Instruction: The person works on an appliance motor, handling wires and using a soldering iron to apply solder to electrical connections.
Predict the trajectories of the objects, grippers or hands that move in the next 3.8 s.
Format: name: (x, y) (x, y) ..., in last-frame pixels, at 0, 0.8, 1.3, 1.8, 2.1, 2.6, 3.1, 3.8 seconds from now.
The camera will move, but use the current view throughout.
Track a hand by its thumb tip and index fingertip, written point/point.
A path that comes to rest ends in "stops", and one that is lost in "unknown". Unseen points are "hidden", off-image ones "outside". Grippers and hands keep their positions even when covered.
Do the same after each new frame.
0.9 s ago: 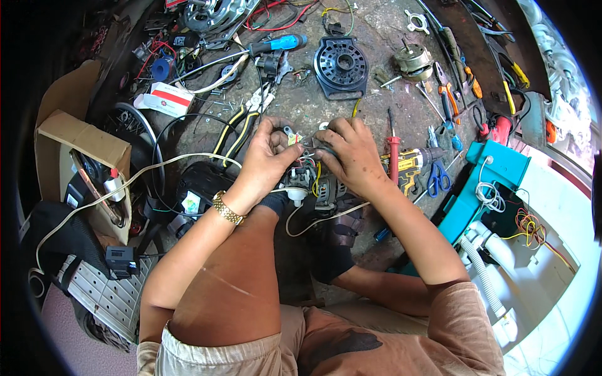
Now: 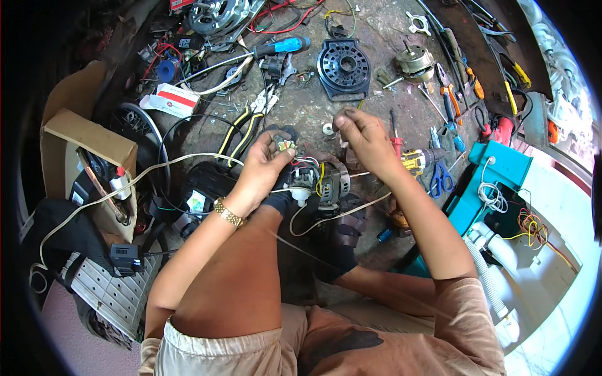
small dark wire snips: (340, 139) (326, 151) (328, 155) (378, 111) (348, 134) (322, 149) (320, 149) (307, 136)
left hand: (294, 152)/(292, 139) (298, 149)/(291, 135) (297, 149)/(292, 135) (287, 152)/(280, 142) (292, 148)/(284, 139) (289, 146)/(284, 138) stops
right hand: (329, 130)/(333, 123) (321, 159)/(325, 152) (322, 159)/(322, 149) (370, 120)/(371, 116) (335, 144)/(342, 120) (314, 156)/(315, 147) (311, 156)/(318, 150) (309, 145)/(311, 132)

